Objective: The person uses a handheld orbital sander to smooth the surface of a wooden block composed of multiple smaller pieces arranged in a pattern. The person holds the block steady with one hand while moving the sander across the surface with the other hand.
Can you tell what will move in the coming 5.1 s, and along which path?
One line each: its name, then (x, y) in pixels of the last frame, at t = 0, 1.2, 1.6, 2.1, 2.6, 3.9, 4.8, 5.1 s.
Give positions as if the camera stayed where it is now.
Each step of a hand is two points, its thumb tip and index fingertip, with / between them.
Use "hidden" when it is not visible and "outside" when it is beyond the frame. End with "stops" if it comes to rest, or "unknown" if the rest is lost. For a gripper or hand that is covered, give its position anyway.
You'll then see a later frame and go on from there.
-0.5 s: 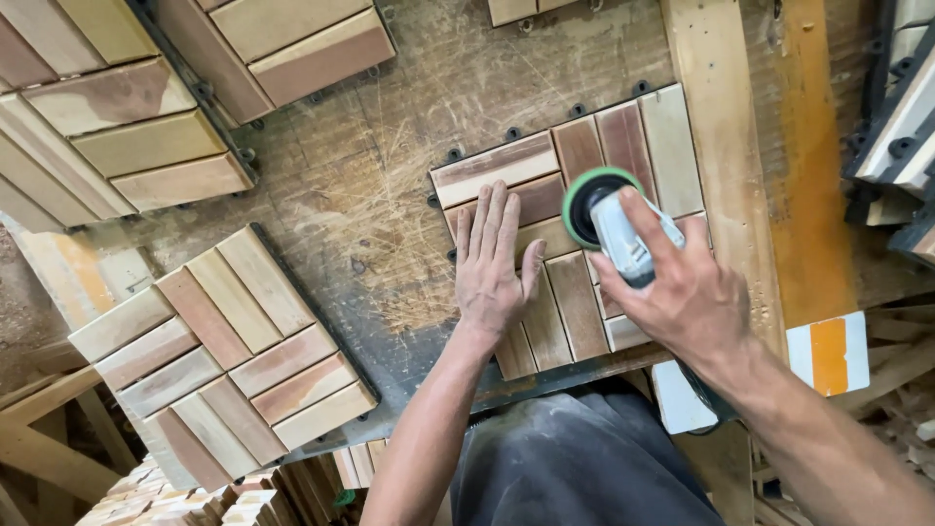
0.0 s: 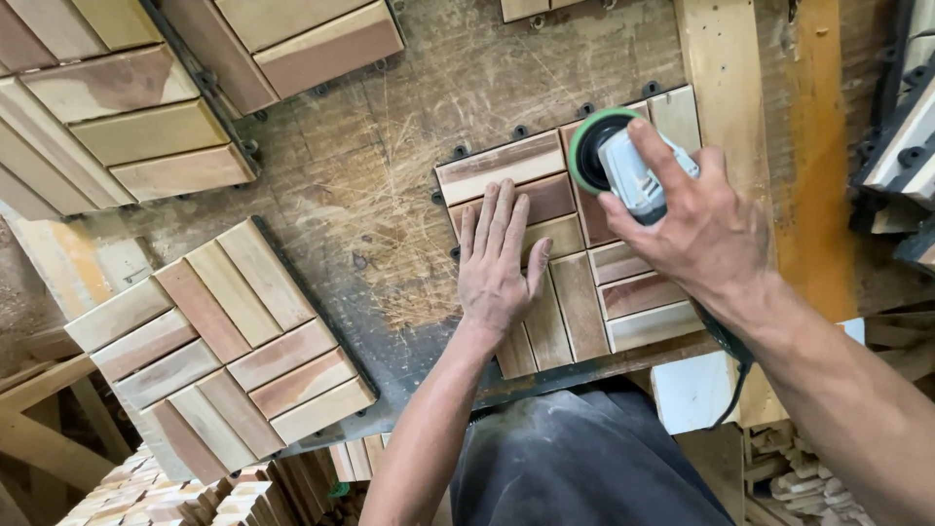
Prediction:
orbital sander with green pad: (646, 186) (710, 202) (702, 137) (691, 238) (739, 172) (759, 224) (753, 240) (701, 267)
left hand: (546, 237)/(524, 196) (546, 239)/(528, 199) (546, 238)/(527, 197) (548, 240)/(531, 198) (597, 203)/(559, 137) (600, 188)/(566, 126) (593, 185)/(564, 126) (577, 186)/(557, 135)
right hand: (605, 206)/(640, 122) (672, 223)/(715, 141) (659, 146)/(709, 67) (651, 263)/(689, 179) (698, 190)/(752, 110) (718, 236)/(775, 166) (715, 258)/(763, 183) (660, 292)/(698, 218)

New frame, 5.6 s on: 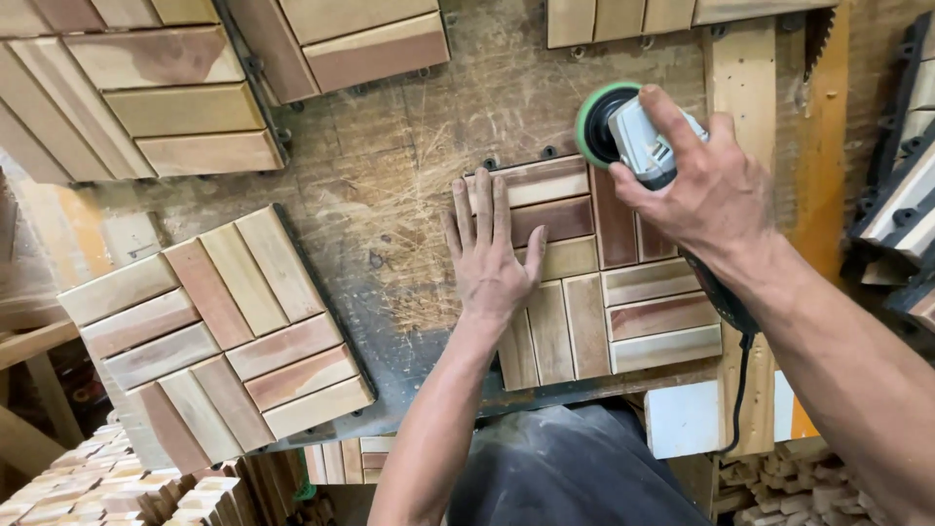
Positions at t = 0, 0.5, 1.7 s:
orbital sander with green pad: (649, 153) (662, 306) (567, 209)
left hand: (545, 229)/(498, 179) (525, 228)/(481, 186) (508, 278)/(465, 237)
right hand: (613, 172)/(652, 89) (631, 328)/(653, 262) (536, 223)/(568, 148)

